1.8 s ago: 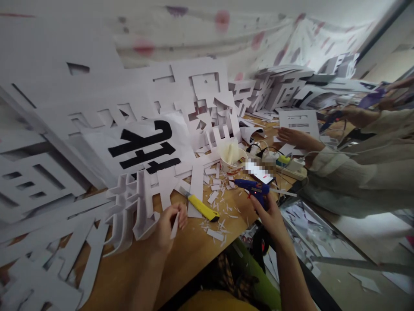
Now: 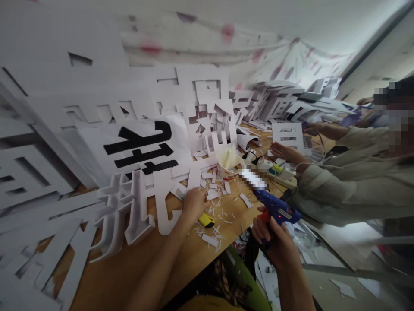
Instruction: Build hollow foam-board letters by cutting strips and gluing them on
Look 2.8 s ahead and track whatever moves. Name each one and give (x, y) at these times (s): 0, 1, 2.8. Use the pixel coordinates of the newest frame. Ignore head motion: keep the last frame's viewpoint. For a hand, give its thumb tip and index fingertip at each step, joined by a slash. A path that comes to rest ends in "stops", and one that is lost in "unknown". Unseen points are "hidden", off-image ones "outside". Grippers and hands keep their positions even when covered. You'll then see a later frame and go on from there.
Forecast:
blue hot glue gun: (276, 208) (209, 238) (190, 231)
white rectangular foam-board piece: hidden (154, 232) (143, 229)
left hand: (208, 200)/(208, 199) (145, 234)/(141, 235) (131, 235)/(131, 241)
right hand: (268, 216)/(258, 210) (205, 246)/(195, 251) (186, 237)/(183, 224)

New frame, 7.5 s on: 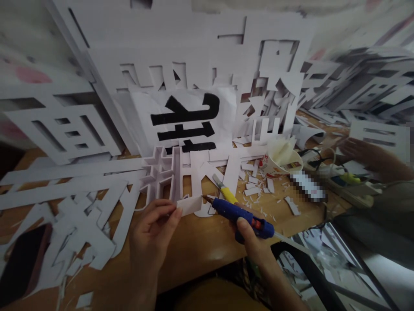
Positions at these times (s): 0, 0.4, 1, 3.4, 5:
blue hot glue gun: hidden (245, 218) (249, 221) (259, 236) hidden
left hand: (178, 209)/(177, 213) (179, 209)/(177, 211) (181, 212)/(179, 216) (187, 210)/(182, 209) (187, 208)/(183, 206)

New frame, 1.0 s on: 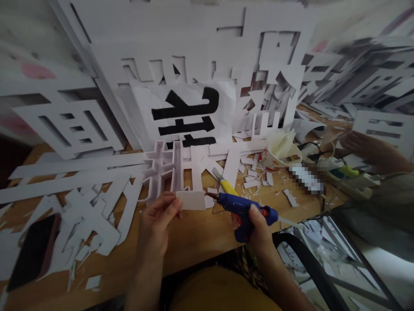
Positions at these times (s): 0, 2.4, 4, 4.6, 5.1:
blue hot glue gun: (246, 210) (254, 222) hidden (242, 220) (237, 229)
white rectangular foam-board piece: (191, 200) (195, 197) (194, 195) (195, 190) (199, 188)
left hand: (181, 200)/(179, 204) (186, 198)/(182, 198) (186, 196)/(183, 195) (184, 193)/(184, 197) (190, 191)/(188, 199)
right hand: (249, 205)/(233, 218) (260, 216)/(243, 235) unknown

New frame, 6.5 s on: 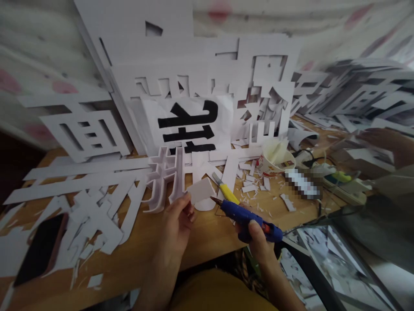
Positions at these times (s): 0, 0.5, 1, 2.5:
blue hot glue gun: hidden hidden (249, 219) (282, 200)
white rectangular foam-board piece: (200, 191) (199, 190) (199, 189) (180, 198)
left hand: (192, 194)/(186, 198) (189, 191)/(186, 197) (191, 190)/(188, 198) (175, 200)/(166, 200)

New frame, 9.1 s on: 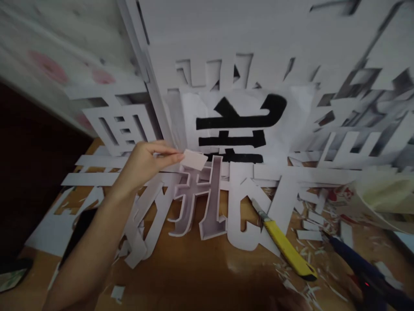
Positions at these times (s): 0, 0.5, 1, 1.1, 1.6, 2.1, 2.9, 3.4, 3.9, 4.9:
white rectangular foam-board piece: (194, 160) (187, 195) (209, 250) (211, 251) (226, 252) (234, 265) (247, 270) (257, 262) (258, 270) (262, 290)
small narrow white foam strip: hidden outside outside outside (308, 306) (308, 306) outside outside outside outside
left hand: (185, 155)/(183, 157) (168, 190)/(164, 186) (197, 258)/(191, 257) (198, 258)/(190, 256) (211, 256)/(203, 262) (221, 271)/(208, 267) (232, 269)/(226, 266) (244, 291)/(242, 273) unknown

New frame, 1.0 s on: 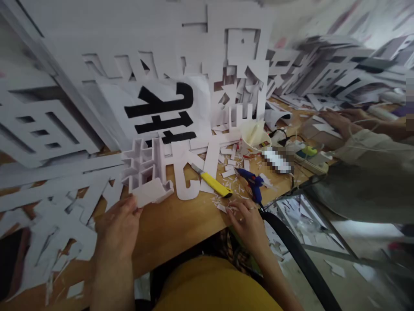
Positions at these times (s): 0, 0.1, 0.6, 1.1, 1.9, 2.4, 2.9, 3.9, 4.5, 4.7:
white rectangular foam-board piece: (149, 193) (153, 195) (164, 191) (167, 194) (178, 194) (181, 186) (179, 186) (174, 188) (178, 186) (183, 190)
small narrow white foam strip: (222, 207) (222, 207) (225, 206) (223, 204) (211, 191) (180, 207) (182, 206) (194, 200) (203, 190) (206, 185)
left hand: (138, 198)/(135, 202) (141, 201)/(136, 204) (152, 197)/(146, 203) (156, 198)/(150, 203) (166, 196)/(164, 198) (176, 205)/(173, 196) unknown
right hand: (229, 208)/(228, 206) (230, 212)/(229, 208) (230, 208)/(231, 207) (227, 205)/(226, 204) (214, 196)/(210, 191) (191, 207)/(189, 211) (191, 205)/(192, 208) (200, 200)/(201, 204) (204, 192)/(208, 197) (206, 188)/(209, 192)

